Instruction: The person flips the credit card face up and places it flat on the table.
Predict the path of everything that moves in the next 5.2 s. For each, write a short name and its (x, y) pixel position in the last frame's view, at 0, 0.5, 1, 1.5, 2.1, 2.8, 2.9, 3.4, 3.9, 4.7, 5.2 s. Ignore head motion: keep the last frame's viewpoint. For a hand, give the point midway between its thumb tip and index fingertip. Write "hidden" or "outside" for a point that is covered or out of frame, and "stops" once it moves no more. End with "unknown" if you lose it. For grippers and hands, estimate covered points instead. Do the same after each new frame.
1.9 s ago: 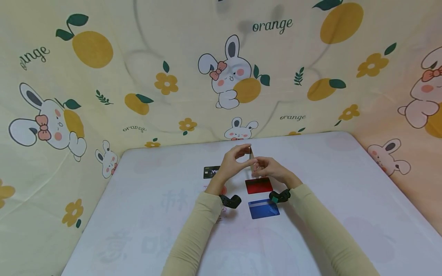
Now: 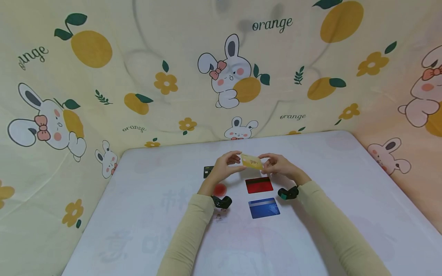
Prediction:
left hand: (248, 160) (247, 162) (247, 163) (247, 164) (248, 166) (248, 168) stops

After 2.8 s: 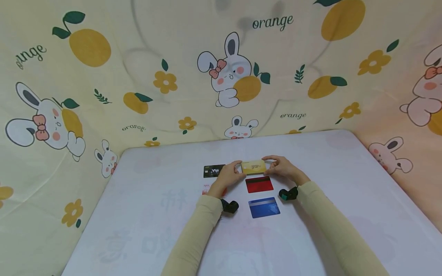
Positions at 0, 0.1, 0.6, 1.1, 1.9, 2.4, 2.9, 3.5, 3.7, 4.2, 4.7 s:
left hand: (248, 168) (248, 168) (248, 169) (248, 169) (248, 169) (248, 170) (251, 174) (253, 182) (254, 184) stops
right hand: (267, 166) (267, 166) (268, 167) (268, 167) (268, 167) (267, 166) (269, 172) (272, 179) stops

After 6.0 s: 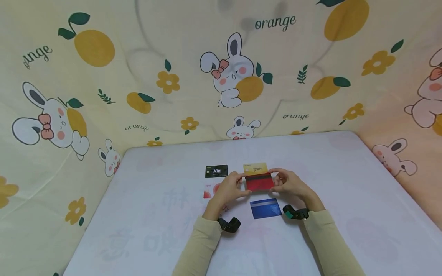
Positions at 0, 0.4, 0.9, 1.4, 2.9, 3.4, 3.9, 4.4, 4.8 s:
red VIP card: (260, 182) (262, 180) (261, 178) (256, 178) (255, 176) stops
left hand: (253, 183) (256, 184) (256, 183) (261, 179) (261, 173) (260, 170) stops
right hand: (273, 181) (275, 178) (273, 175) (268, 177) (266, 175) (261, 179) stops

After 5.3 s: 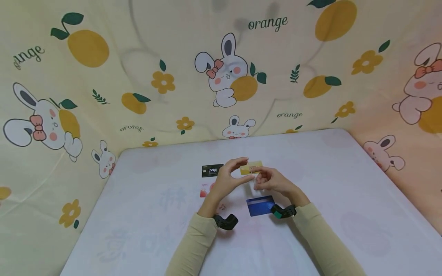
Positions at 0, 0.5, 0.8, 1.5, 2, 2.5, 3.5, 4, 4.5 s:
red VIP card: (251, 172) (253, 174) (253, 175) (253, 177) (254, 178) (255, 179) (256, 183) stops
left hand: (254, 167) (253, 169) (250, 172) (246, 176) (247, 178) (248, 181) (249, 185) stops
right hand: (256, 179) (261, 178) (264, 179) (267, 178) (268, 179) (269, 180) stops

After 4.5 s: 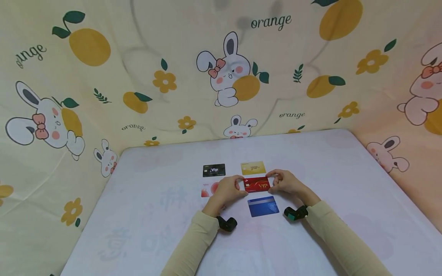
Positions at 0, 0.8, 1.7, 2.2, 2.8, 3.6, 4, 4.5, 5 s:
left hand: (250, 186) (253, 191) (256, 207) stops
right hand: (271, 183) (274, 185) (278, 202) stops

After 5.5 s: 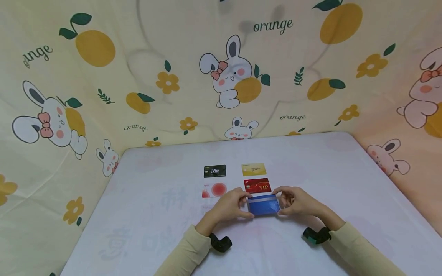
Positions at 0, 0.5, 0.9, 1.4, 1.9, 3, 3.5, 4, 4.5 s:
blue card: (264, 205) (264, 201) (263, 198) (262, 198) (263, 197) (260, 195) stops
left hand: (257, 208) (257, 205) (257, 202) (266, 199) (271, 199) (268, 195) stops
right hand: (280, 204) (279, 199) (277, 197) (276, 198) (275, 198) (273, 198) (269, 200) (266, 202) (264, 204)

